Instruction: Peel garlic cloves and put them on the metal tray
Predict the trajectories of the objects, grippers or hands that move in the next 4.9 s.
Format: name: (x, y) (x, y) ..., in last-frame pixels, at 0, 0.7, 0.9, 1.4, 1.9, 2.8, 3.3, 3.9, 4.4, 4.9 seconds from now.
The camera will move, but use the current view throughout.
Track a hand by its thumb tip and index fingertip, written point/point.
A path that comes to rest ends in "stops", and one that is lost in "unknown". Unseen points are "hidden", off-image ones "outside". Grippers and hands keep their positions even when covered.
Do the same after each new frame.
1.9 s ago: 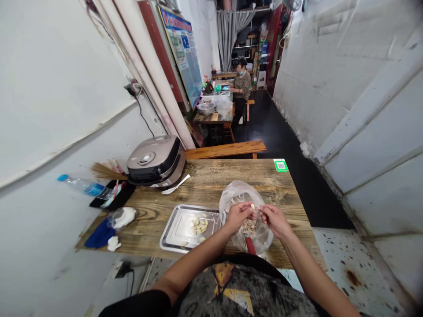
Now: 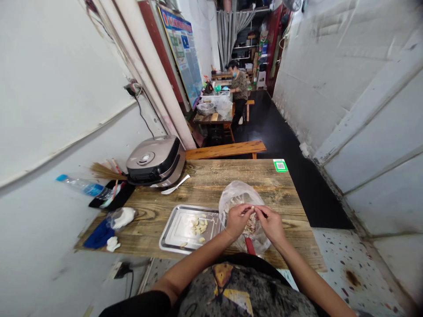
garlic clove: (252, 207) (254, 208) (254, 208) (250, 205) (251, 204) (253, 206) (251, 206) (218, 204) hidden hidden
left hand: (253, 210)/(255, 207) (252, 211)/(255, 208) (254, 212)/(255, 209) (249, 207)/(251, 201) (249, 206)/(252, 200) (253, 206)/(254, 204) (251, 207)/(255, 205) (221, 205)/(224, 206) (213, 219)/(216, 215) (240, 226)/(245, 226)
right hand: (257, 209)/(251, 207) (257, 209)/(253, 210) (257, 208)/(255, 210) (255, 211)/(256, 216) (256, 210)/(251, 206) (257, 208)/(253, 207) (261, 204)/(261, 208) (251, 216)/(249, 215) (256, 217)/(252, 216) (249, 220)/(248, 221)

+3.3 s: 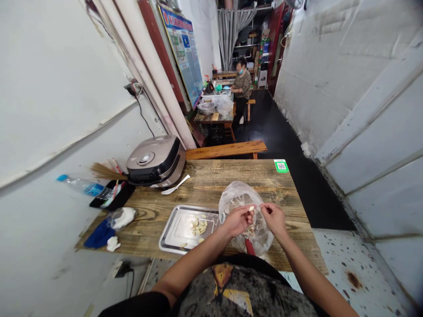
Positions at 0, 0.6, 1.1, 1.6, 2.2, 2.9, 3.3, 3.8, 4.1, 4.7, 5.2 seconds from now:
garlic clove: (251, 208) (218, 205) hidden hidden hidden hidden hidden hidden hidden hidden hidden
garlic clove: hidden hidden hidden hidden (248, 216) (248, 214) (248, 207) (251, 207) stops
left hand: (251, 209)/(255, 206) (221, 205)/(224, 206) (213, 219)/(216, 215) (241, 227)/(245, 227) (246, 219)/(248, 218) (249, 217)/(251, 219) (245, 214)/(247, 218) (251, 209)/(252, 209) (250, 209)/(252, 211) (250, 203)/(251, 209) (249, 207)/(251, 215)
right hand: (262, 206)/(261, 210) (252, 217)/(250, 216) (256, 218)/(252, 216) (250, 221)/(249, 222) (251, 220)/(248, 213) (251, 219)/(245, 218) (250, 210)/(245, 204) (253, 212)/(248, 207) (252, 213)/(246, 208) (255, 209)/(249, 201) (254, 212)/(248, 207)

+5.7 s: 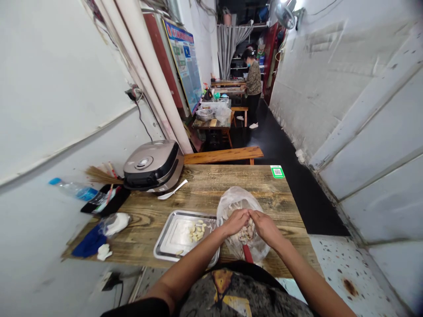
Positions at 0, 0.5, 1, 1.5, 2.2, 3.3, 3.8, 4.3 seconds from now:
left hand: (248, 214)/(248, 222) (249, 215)/(248, 221) (248, 210)/(248, 216) (252, 211)/(256, 214) (253, 211)/(254, 212) (245, 211)/(248, 215) (234, 206)/(235, 209) (238, 220)/(241, 218)
right hand: (254, 219)/(246, 212) (256, 221)/(250, 212) (261, 206)/(257, 204) (258, 214)/(255, 208) (257, 214)/(254, 210) (255, 216)/(253, 210) (250, 222)/(247, 225) (248, 223)/(246, 222)

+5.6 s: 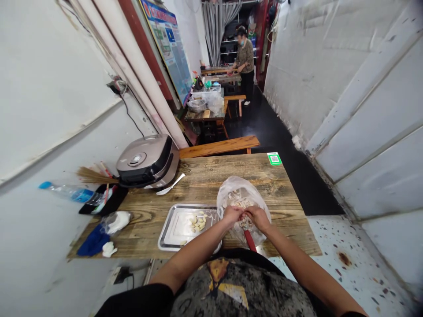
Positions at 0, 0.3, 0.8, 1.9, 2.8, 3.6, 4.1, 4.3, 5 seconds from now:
garlic clove: (245, 210) (246, 209) (253, 200) (249, 205) (249, 206) (252, 204) (252, 203) (254, 203) (257, 200)
left hand: (245, 209)/(245, 212) (244, 208)/(246, 211) (243, 198)/(243, 204) (247, 205)/(247, 204) (248, 206)/(248, 208) (250, 202)/(253, 202) (249, 202)/(253, 203) (250, 201)/(253, 202) (255, 201)/(256, 202)
right hand: (246, 212)/(244, 214) (246, 211)/(246, 213) (252, 201)/(251, 200) (250, 207)/(249, 208) (248, 208)/(248, 209) (253, 204)/(250, 203) (253, 205)/(250, 203) (254, 204)/(252, 202) (256, 202)/(255, 200)

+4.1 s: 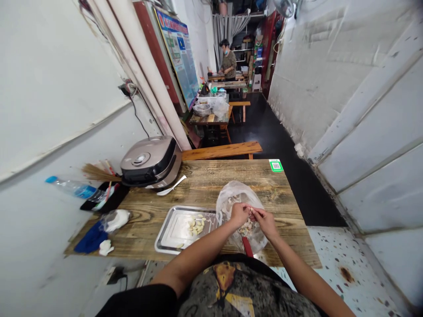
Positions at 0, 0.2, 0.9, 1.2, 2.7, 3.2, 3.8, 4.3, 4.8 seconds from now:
garlic clove: (252, 209) (254, 209) (257, 206) (257, 208) (259, 205) (259, 204) (258, 206) (266, 204) (299, 233)
left hand: (249, 208)/(253, 209) (250, 207)/(253, 208) (255, 207)/(256, 209) (251, 208)/(254, 210) (255, 206)/(258, 205) (258, 205)/(260, 205) (257, 208)/(258, 207) (257, 208)/(258, 208) (302, 231)/(296, 234)
right hand: (253, 211)/(250, 208) (254, 211)/(252, 208) (256, 209)/(255, 206) (256, 207)/(255, 209) (261, 207)/(260, 203) (259, 207)/(259, 202) (260, 210)/(256, 205) (267, 207)/(265, 203) (300, 236)/(293, 226)

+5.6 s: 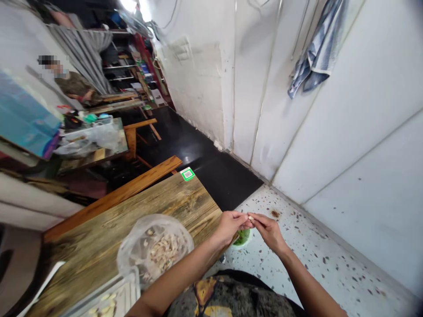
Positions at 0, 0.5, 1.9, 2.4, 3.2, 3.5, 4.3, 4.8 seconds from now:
garlic clove: (250, 217) (275, 197) (268, 179) (259, 174) (253, 174) (236, 186) (229, 204) (239, 188)
left hand: (250, 215)/(251, 218) (273, 199)/(273, 202) (268, 182)/(270, 179) (260, 176)/(262, 174) (252, 175)/(254, 174) (237, 190)/(236, 188) (229, 214)/(230, 213) (242, 189)/(240, 192)
right hand: (253, 221)/(248, 214) (278, 199)/(274, 196) (272, 182)/(264, 181) (263, 176)/(256, 176) (257, 173)/(252, 178) (239, 189)/(234, 191) (231, 204)/(227, 207) (241, 186)/(239, 191)

